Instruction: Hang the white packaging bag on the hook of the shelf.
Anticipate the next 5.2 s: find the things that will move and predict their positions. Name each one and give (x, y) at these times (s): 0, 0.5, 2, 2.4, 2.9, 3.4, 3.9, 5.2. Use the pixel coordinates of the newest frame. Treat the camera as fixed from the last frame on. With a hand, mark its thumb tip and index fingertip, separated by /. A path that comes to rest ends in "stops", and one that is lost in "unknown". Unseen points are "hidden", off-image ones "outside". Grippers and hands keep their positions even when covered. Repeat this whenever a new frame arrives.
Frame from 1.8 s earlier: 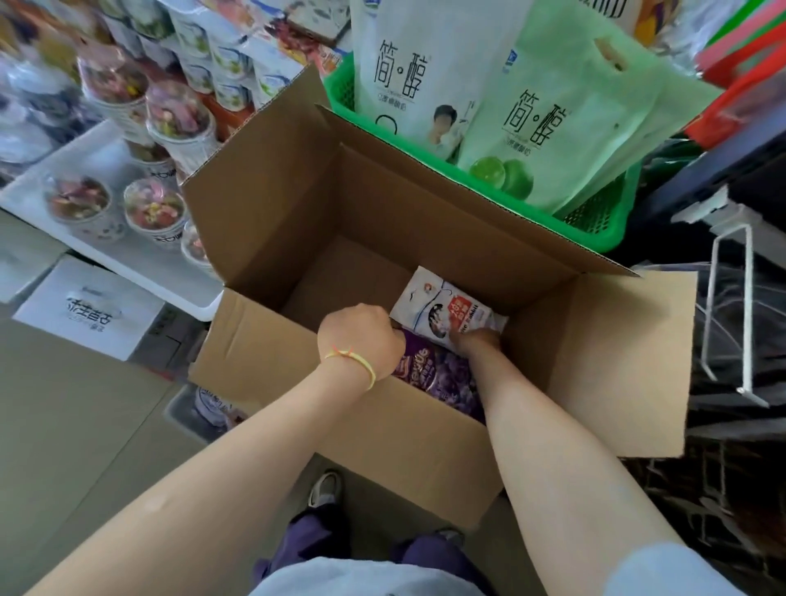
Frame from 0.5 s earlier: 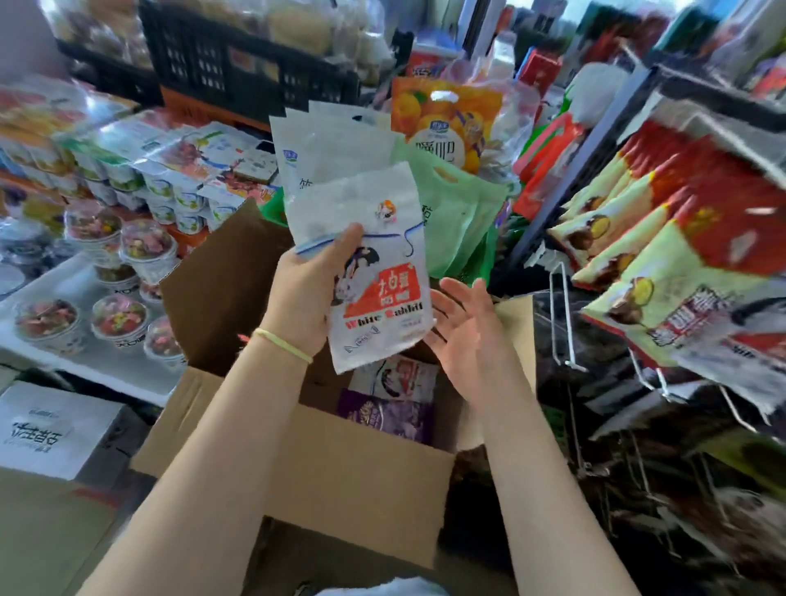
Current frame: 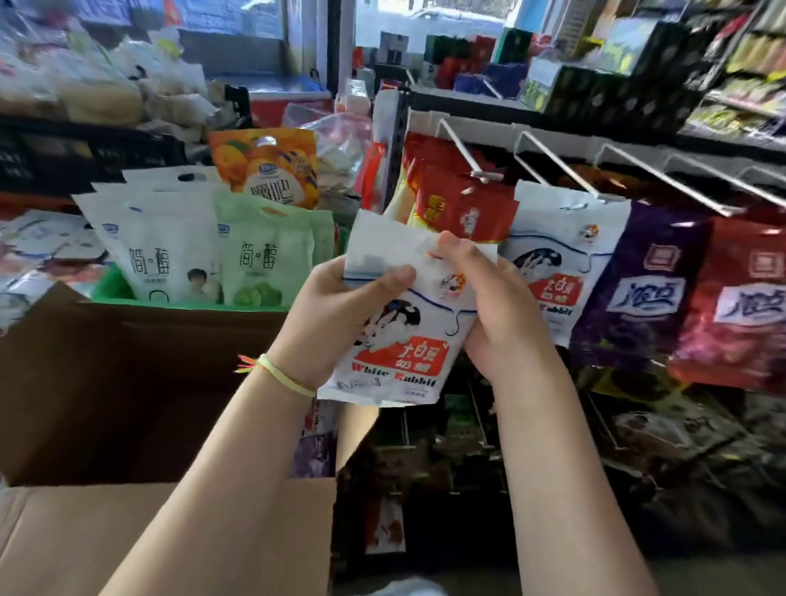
white White Rabbit candy bag: (403, 313) (622, 272) (410, 308) (410, 308) (410, 308) (410, 308) (410, 308) hidden
white White Rabbit candy bag: (322, 415) (322, 415) (322, 415) (283, 412) (272, 418) (219, 392) (166, 350) (586, 274)
left hand: (403, 275)/(408, 272) (546, 251)/(536, 228) (196, 403)/(198, 408) (175, 416)/(171, 433) (176, 416)/(173, 432) (180, 410)/(174, 430) (192, 356)/(197, 344) (575, 261)/(570, 202)
right hand: (440, 238)/(422, 242) (609, 205)/(592, 219) (265, 381)/(261, 385) (289, 410)/(312, 400) (277, 450)/(294, 390) (230, 418)/(248, 379) (193, 364)/(215, 338) (618, 197)/(604, 214)

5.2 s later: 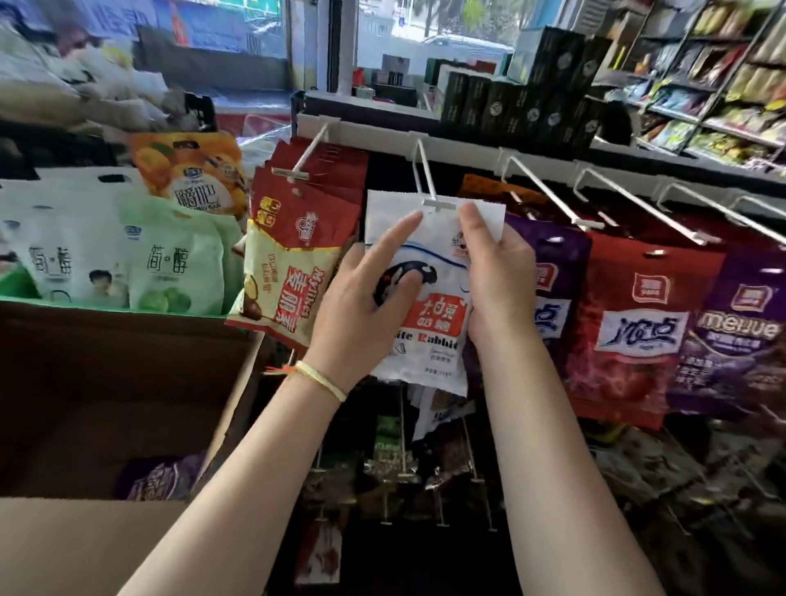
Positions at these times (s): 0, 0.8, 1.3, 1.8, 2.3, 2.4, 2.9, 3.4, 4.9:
white White Rabbit candy bag: (430, 289) (418, 256) stops
purple Meijue grape gummy bag: (160, 479) (160, 479) (160, 479) (169, 481) (113, 432) (95, 417) (29, 352) (411, 372) outside
left hand: (414, 273)/(408, 208) (285, 283)/(303, 279) (40, 436)/(45, 445) (61, 442)/(52, 468) (67, 436)/(56, 457) (69, 426)/(60, 447) (37, 321)/(65, 317) (420, 356)/(407, 324) outside
right hand: (465, 205)/(449, 223) (337, 277)/(335, 296) (93, 401)/(90, 411) (152, 480)/(179, 462) (132, 434)/(140, 427) (122, 417)/(130, 409) (67, 314)/(103, 313) (457, 335)/(444, 325) outside

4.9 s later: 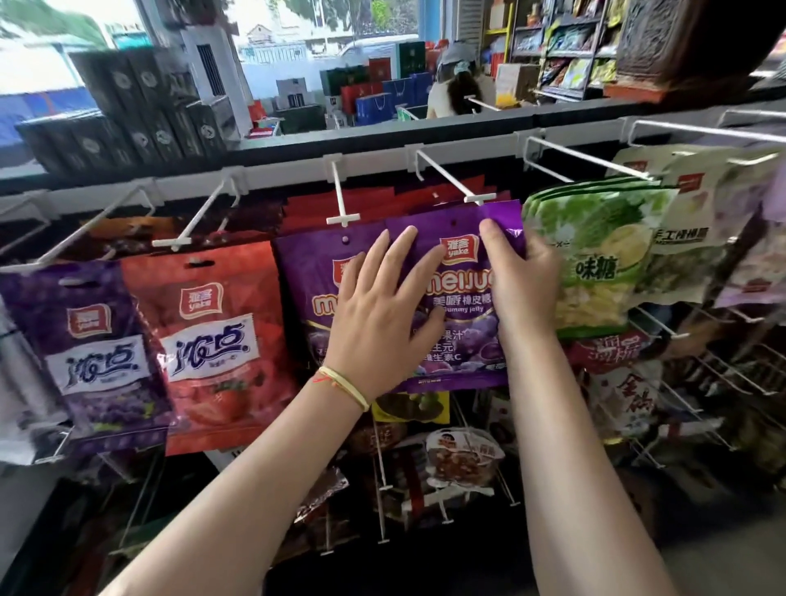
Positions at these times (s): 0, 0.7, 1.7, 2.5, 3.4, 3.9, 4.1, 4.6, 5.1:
white White Rabbit candy bag: (22, 393) (22, 393) (22, 393) outside outside outside outside outside outside
purple Meijue grape gummy bag: (464, 299) (470, 299) (439, 307) stops
left hand: (435, 302)/(432, 245) (439, 301)/(438, 252) outside outside outside outside outside outside outside/(0, 424)
right hand: (486, 222)/(475, 234) (490, 224)/(484, 240) outside outside/(27, 348) outside (25, 422)/(10, 438) outside/(2, 378) outside outside

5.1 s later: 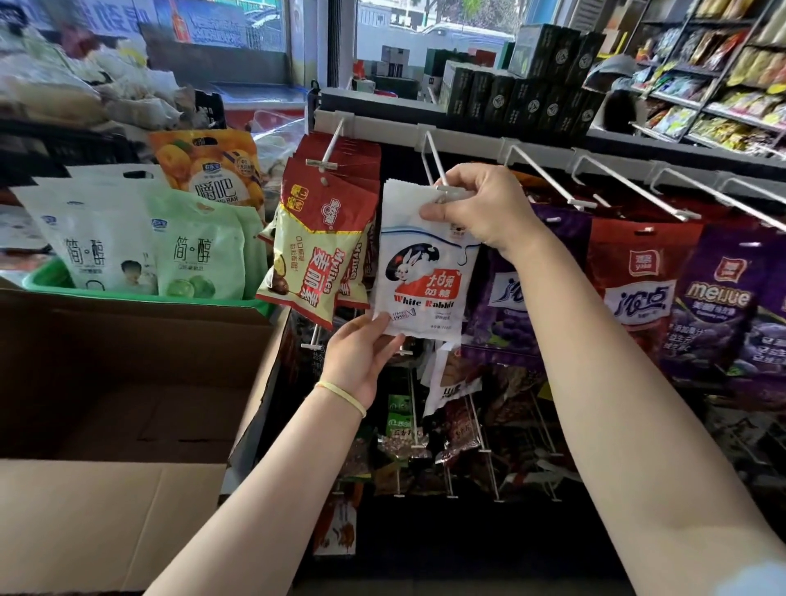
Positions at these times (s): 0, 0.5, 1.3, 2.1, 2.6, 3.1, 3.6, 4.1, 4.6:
left hand: (387, 317)/(388, 313) (383, 314)/(371, 303) (367, 321)/(374, 324) (367, 314)/(372, 313) (375, 323)/(375, 310) (387, 334)/(394, 319) (509, 279)/(515, 259) (554, 303)/(542, 239) (565, 283)/(554, 233)
right hand: (417, 218)/(435, 203) (437, 286)/(472, 276) (386, 314)/(368, 280) (398, 218)/(448, 170) (433, 301)/(463, 290) (464, 305)/(462, 311) (569, 250)/(581, 218) (593, 233)/(599, 193) (567, 210)/(531, 209)

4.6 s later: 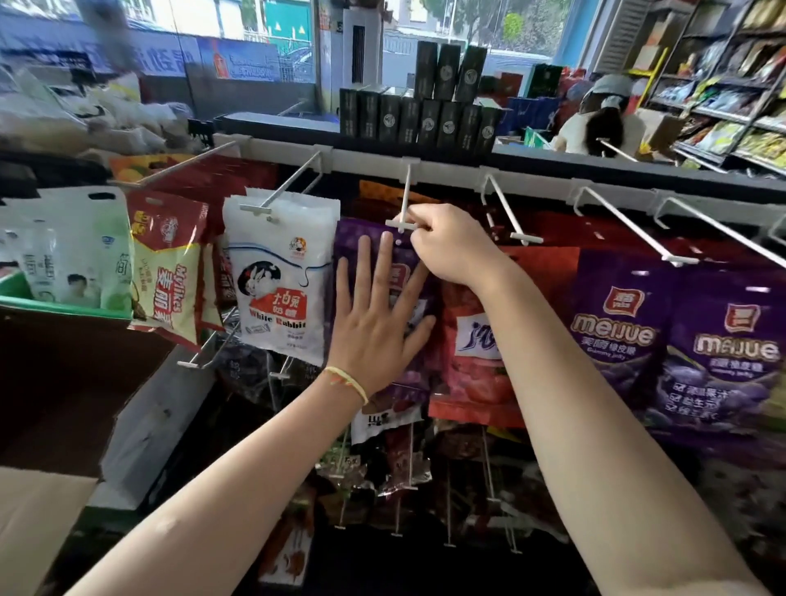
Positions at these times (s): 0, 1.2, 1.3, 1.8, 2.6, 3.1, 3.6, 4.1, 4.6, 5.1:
left hand: (429, 309)/(416, 255) (429, 300)/(423, 245) (430, 300)/(423, 244) (430, 303)/(423, 245) (419, 355)/(409, 294) (364, 372)/(349, 330) (355, 374)/(346, 327) (398, 338)/(411, 286) (442, 339)/(434, 282) (453, 358)/(429, 350)
right hand: (420, 230)/(390, 229) (450, 114)/(443, 143) (443, 114)/(442, 132) (427, 114)/(421, 144) (411, 297)/(407, 314) (392, 354)/(409, 348) (410, 346)/(421, 342) (496, 318)/(546, 297) (467, 352)/(558, 310) (504, 366)/(502, 359)

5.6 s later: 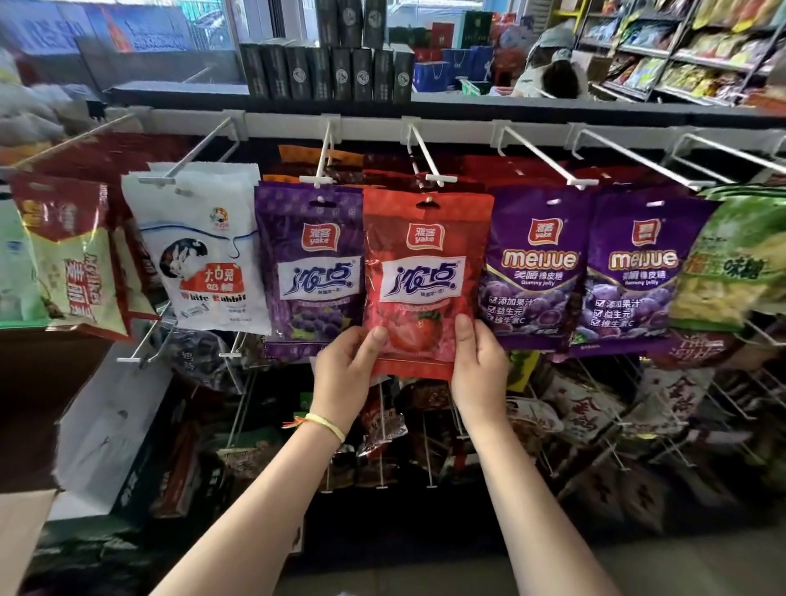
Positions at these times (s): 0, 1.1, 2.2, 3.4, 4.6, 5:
left hand: (382, 325)/(383, 348) (459, 270)/(439, 205) (457, 273)/(440, 208) (457, 271)/(440, 208) (437, 277)/(422, 223) (369, 281)/(354, 232)
right hand: (463, 315)/(448, 334) (470, 176)/(456, 163) (449, 150)/(422, 126) (377, 141)/(379, 143) (456, 233)/(448, 219) (410, 270)/(416, 222)

